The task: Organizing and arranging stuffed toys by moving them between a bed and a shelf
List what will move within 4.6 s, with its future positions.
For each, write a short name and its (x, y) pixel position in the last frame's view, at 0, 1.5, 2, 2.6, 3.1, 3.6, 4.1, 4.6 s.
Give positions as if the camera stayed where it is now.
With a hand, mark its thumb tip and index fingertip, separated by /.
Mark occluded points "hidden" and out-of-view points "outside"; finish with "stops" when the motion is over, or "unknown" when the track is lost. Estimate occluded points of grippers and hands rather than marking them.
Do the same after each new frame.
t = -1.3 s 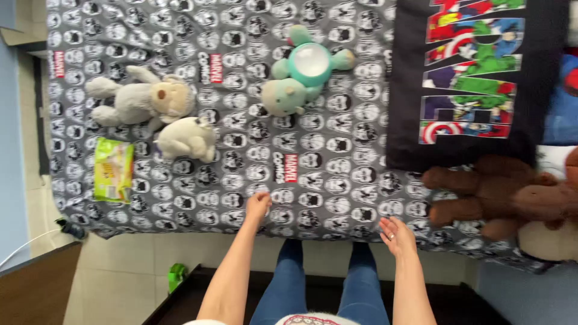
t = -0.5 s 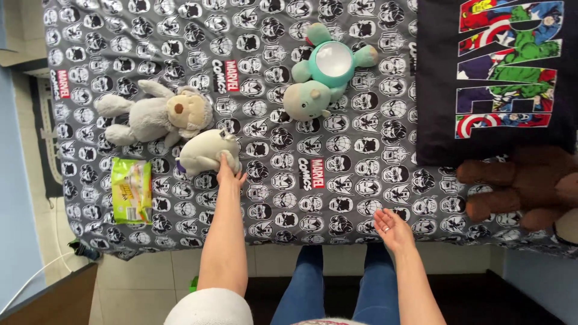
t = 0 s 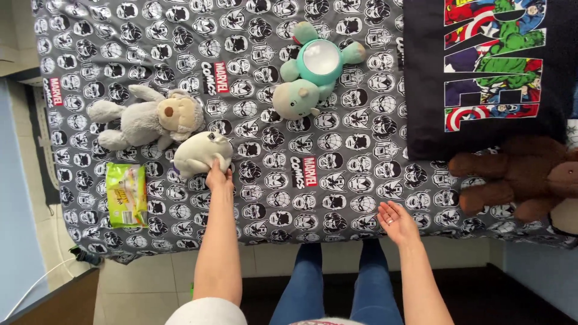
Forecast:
white plush bear with purple hat: (202, 154) (470, 176) (535, 170) (515, 144) (500, 144) (504, 145) (524, 145) (509, 142)
left hand: (215, 157)/(216, 162) (438, 211)/(438, 202) (493, 199)/(507, 172) (465, 178)/(458, 162) (487, 170)/(461, 152) (483, 162)/(464, 145) (465, 180)/(450, 164) (442, 199)/(436, 192)
right hand: (393, 202)/(390, 201) (468, 196)/(484, 189) (513, 179)/(519, 174) (524, 157)/(530, 145) (496, 163)/(511, 155) (500, 163)/(519, 165) (522, 161)/(570, 153) (505, 156)/(545, 150)

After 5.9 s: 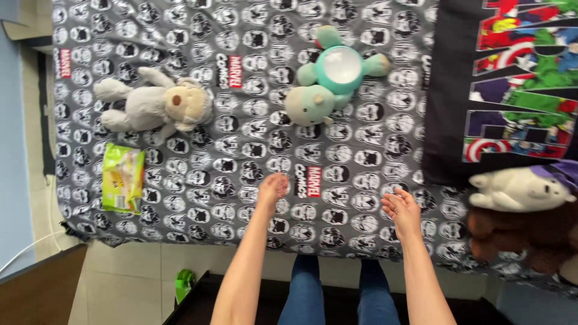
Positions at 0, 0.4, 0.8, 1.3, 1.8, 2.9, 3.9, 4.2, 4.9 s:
grey plush monkey: (155, 107) (155, 107) (155, 107) (155, 102) (187, 119) (337, 188) (397, 214) (427, 220) (485, 233)
left hand: (281, 176)/(283, 173) (223, 137)/(223, 137) (190, 112)/(196, 119) (191, 109)/(196, 116) (208, 134)/(211, 139) (360, 229)/(359, 233) (348, 178)/(353, 178) (375, 208)/(374, 208) (424, 223)/(417, 216)
right hand: (390, 196)/(396, 189) (366, 181)/(371, 174) (365, 178)/(370, 171) (368, 183)/(371, 178) (357, 183)/(360, 176) (371, 208)/(378, 197) (449, 242)/(461, 233) (464, 247)/(489, 233) (543, 256)/(559, 244)

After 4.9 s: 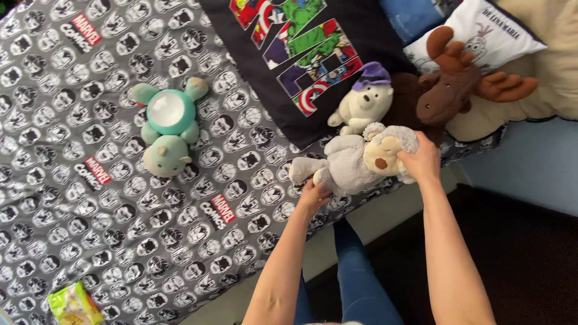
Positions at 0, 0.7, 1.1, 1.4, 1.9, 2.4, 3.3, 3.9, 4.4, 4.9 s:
white plush bear with purple hat: (364, 103) (364, 103) (362, 100) (360, 97) (309, 111) (284, 108) (325, 107) (322, 105) (317, 108) (314, 112)
grey plush monkey: (361, 161) (366, 157) (369, 155) (368, 156) (347, 156) (352, 118) (380, 91) (382, 87) (380, 92) (383, 92)
left hand: (324, 182)/(320, 178) (339, 137)/(335, 132) (361, 127)/(348, 123) (348, 125)/(345, 127) (300, 144)/(299, 136) (282, 141)/(282, 134) (321, 142)/(320, 137) (316, 141)/(318, 136) (311, 146)/(313, 142) (308, 152)/(310, 145)
right hand: (401, 153)/(408, 135) (396, 152)/(414, 135) (393, 151)/(404, 141) (392, 162)/(402, 144) (371, 162)/(363, 135) (385, 104)/(396, 89) (397, 76)/(422, 71) (362, 117)/(379, 123) (359, 110)/(365, 120) (371, 113)/(371, 124)

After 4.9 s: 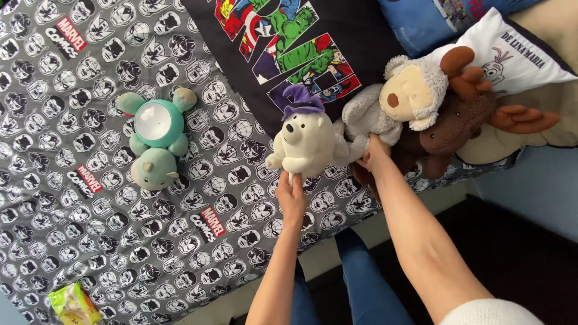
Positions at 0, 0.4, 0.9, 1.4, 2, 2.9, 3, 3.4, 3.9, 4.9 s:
white plush bear with purple hat: (304, 137) (302, 137) (302, 137) (312, 135) (337, 139) (336, 142) (335, 143) (339, 146) stops
left hand: (297, 178)/(299, 171) (298, 176)/(299, 167) (299, 177)/(301, 169) (306, 172)/(307, 165) (326, 169)/(323, 167) (325, 171)/(309, 162) (326, 174)/(306, 164) (297, 209)/(285, 197) (235, 274)/(235, 265) outside
right hand: (370, 132)/(370, 143) (338, 156)/(347, 153) (331, 161)/(340, 149) (322, 164)/(329, 149) (347, 147)/(362, 129) (357, 149)/(357, 155) (360, 153)/(358, 158) (352, 177)/(362, 172) (291, 225)/(290, 216) outside

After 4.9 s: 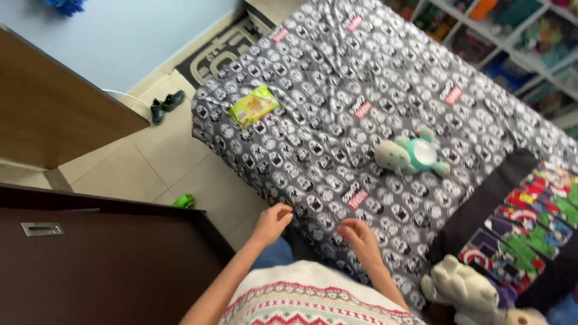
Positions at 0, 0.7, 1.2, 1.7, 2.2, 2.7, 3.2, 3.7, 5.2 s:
left hand: (291, 216)/(293, 210) (184, 110)/(192, 111) (153, 61)/(161, 62) (133, 24)/(139, 26) (124, 29)/(131, 32) outside outside outside unknown
right hand: (344, 229)/(340, 223) (259, 132)/(257, 131) (208, 88)/(204, 89) (189, 36)/(187, 35) (177, 11)/(177, 10) outside outside/(160, 0) outside (241, 115)/(244, 125)

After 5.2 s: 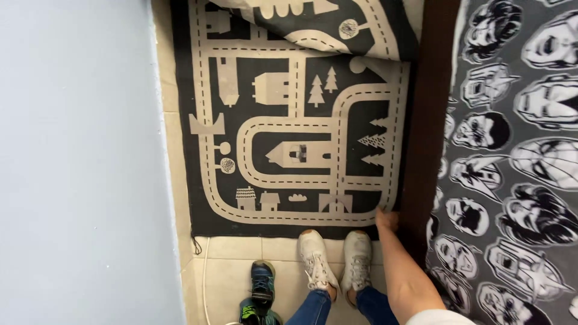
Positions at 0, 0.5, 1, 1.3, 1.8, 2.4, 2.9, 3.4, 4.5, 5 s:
black road-pattern play mat: (294, 113) (291, 113) (292, 105) (299, 104) (293, 177) outside hidden hidden hidden hidden
right hand: (376, 204)/(390, 211) (371, 193)/(375, 195) (335, 185)/(332, 201) (403, 170)/(386, 168) outside outside unknown

